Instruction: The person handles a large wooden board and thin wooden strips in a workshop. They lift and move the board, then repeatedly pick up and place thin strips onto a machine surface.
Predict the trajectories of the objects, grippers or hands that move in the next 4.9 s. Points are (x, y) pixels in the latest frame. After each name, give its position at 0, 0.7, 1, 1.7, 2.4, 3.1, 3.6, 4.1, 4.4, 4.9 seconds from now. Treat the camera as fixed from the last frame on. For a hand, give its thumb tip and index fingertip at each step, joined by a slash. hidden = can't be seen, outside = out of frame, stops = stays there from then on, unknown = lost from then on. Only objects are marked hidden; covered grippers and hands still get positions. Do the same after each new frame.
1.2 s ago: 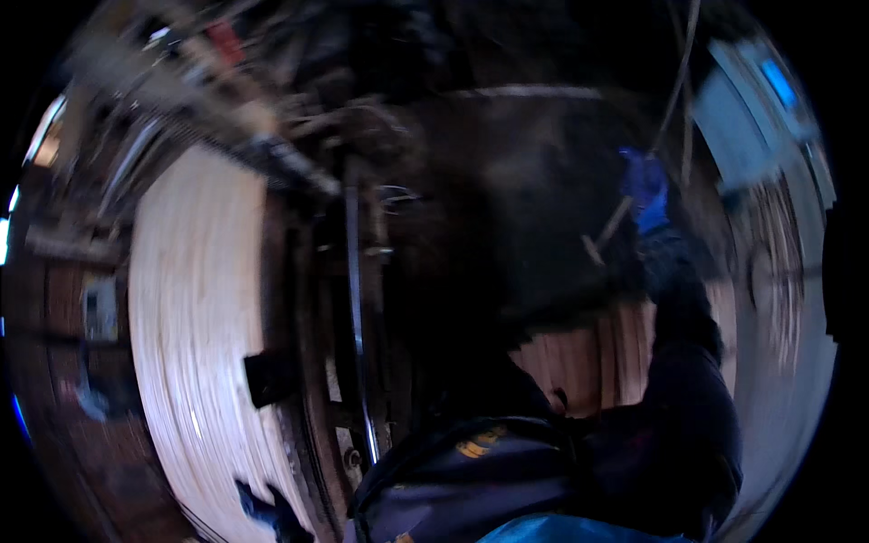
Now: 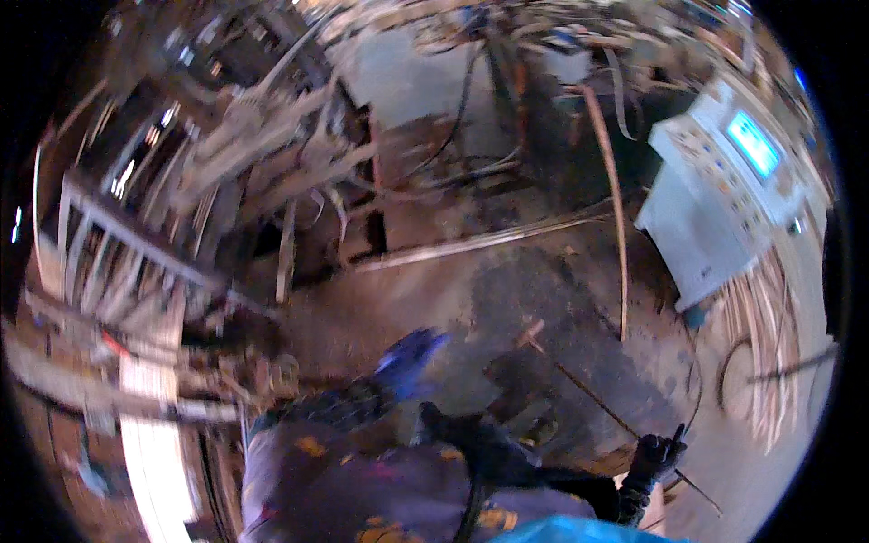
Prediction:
long hooked metal rod with T-handle: (618, 419) (529, 218) (495, 162) (411, 88) (399, 63) (388, 44) (384, 39) (384, 38) (377, 36) (358, 32)
left hand: (433, 384)/(435, 347) (472, 329)/(466, 330) (482, 270)/(478, 279) (419, 148)/(420, 153) (399, 85)/(398, 86) (393, 74)/(391, 74) (412, 50)/(412, 53) (436, 34)/(440, 36) (426, 25)/(429, 33) (397, 20)/(391, 29)
right hand: (663, 441)/(676, 427) (533, 141)/(517, 149) (486, 107)/(477, 109) (404, 69)/(397, 74) (396, 46)/(394, 50) (380, 32)/(377, 36) (374, 34)/(372, 38) (364, 38)/(367, 43) (349, 45)/(349, 49) (345, 40)/(342, 46)

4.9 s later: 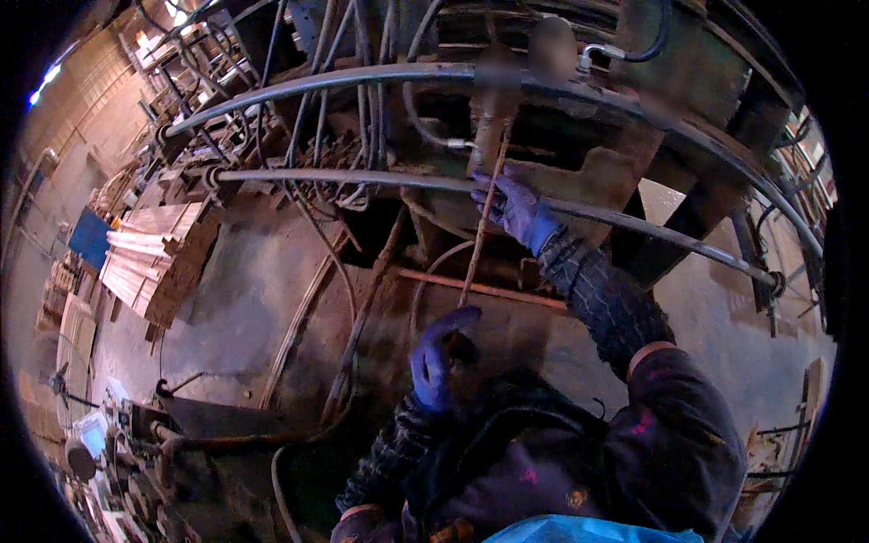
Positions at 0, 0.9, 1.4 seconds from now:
long hooked metal rod with T-handle: (489, 204) (536, 123) (548, 154)
left hand: (437, 343)/(465, 322) (541, 150)/(556, 158) (541, 270)/(527, 228)
right hand: (496, 175)/(485, 171) (539, 186)/(548, 155) (575, 218)/(573, 204)

